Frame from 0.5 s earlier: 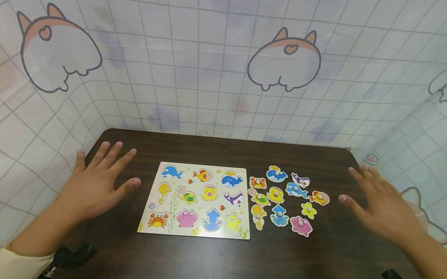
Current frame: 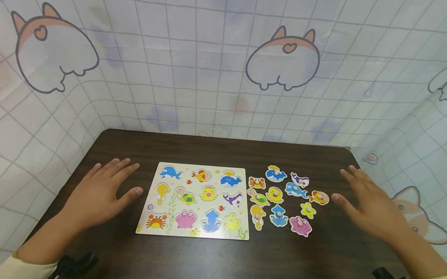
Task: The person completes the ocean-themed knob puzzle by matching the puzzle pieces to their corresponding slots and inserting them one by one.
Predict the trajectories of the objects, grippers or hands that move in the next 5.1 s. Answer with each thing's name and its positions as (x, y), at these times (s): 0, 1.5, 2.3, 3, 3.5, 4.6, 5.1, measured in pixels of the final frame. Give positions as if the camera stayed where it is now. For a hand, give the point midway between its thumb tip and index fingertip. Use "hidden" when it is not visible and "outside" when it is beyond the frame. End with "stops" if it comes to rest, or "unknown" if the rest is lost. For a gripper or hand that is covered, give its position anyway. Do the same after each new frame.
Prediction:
left hand: (143, 176) (153, 194) (154, 204) (152, 205) unknown
right hand: (333, 180) (311, 183) (303, 181) (298, 182) (293, 184) (290, 186) (290, 187)

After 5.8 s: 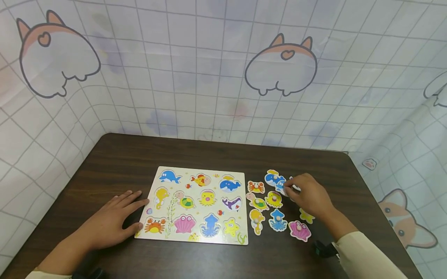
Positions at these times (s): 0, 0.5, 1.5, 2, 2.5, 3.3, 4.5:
light blue shark puzzle piece: (283, 187) (270, 181) (248, 177) (236, 175) (226, 174) (211, 174) (191, 176)
right hand: (282, 187) (270, 183) (248, 177) (237, 175) (227, 174) (212, 173) (192, 173)

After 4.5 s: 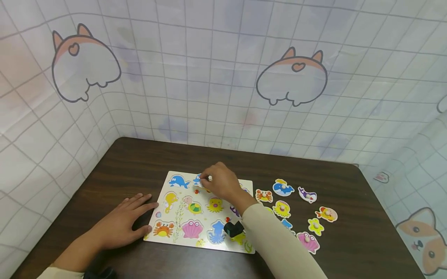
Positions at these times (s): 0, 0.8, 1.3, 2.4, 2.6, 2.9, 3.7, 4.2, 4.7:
light blue shark puzzle piece: (200, 181) (188, 181) (180, 180) stops
right hand: (201, 178) (190, 178) (185, 176) (178, 177) (178, 177) (177, 178) (177, 177) (178, 178) (189, 176)

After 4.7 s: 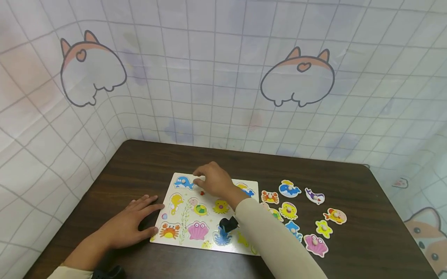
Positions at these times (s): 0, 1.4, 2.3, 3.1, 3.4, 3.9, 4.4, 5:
right hand: (195, 177) (242, 188) (279, 195) (309, 201) (318, 205) (326, 211) (328, 213) (329, 214)

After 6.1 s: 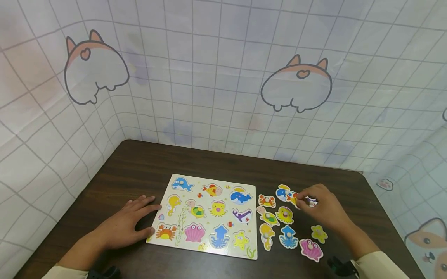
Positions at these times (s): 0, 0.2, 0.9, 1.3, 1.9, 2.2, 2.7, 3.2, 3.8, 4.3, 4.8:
orange and yellow fish puzzle piece: (297, 199) (288, 197) (268, 192) (261, 190) (251, 191) (245, 190) (236, 190) (228, 189) (219, 188) (214, 188) (211, 190)
right hand: (293, 199) (286, 198) (267, 192) (260, 190) (250, 190) (244, 189) (235, 188) (227, 187) (217, 187) (213, 186) (210, 187)

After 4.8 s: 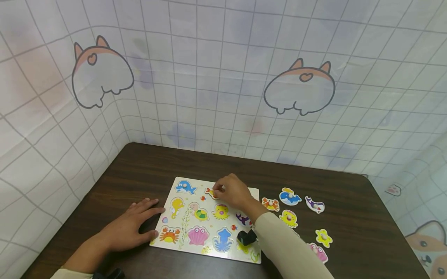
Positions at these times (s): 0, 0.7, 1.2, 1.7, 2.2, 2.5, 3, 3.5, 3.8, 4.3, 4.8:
right hand: (214, 190) (213, 191) (215, 190) (227, 194) (240, 201) (250, 201) (267, 197) (279, 195) (283, 193) stops

